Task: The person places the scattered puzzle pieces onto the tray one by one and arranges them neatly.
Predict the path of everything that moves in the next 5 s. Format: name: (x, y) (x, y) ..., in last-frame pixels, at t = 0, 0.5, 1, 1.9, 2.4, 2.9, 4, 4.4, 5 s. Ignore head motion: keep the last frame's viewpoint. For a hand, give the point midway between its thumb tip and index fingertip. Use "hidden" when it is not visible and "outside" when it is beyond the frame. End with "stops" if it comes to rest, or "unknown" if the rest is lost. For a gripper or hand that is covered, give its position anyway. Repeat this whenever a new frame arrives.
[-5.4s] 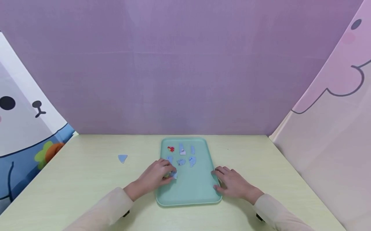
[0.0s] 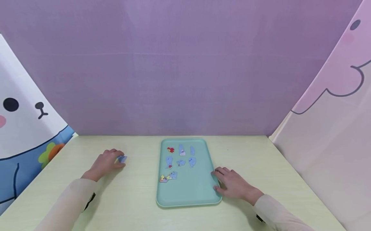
triangular plain blue puzzle piece: (122, 159) (123, 159) (122, 159) (127, 159) (137, 161) (150, 165) (176, 175) (182, 176) (183, 176)
left hand: (123, 161) (121, 161) (121, 161) (126, 161) (136, 163) (148, 167) (175, 177) (181, 178) (181, 178)

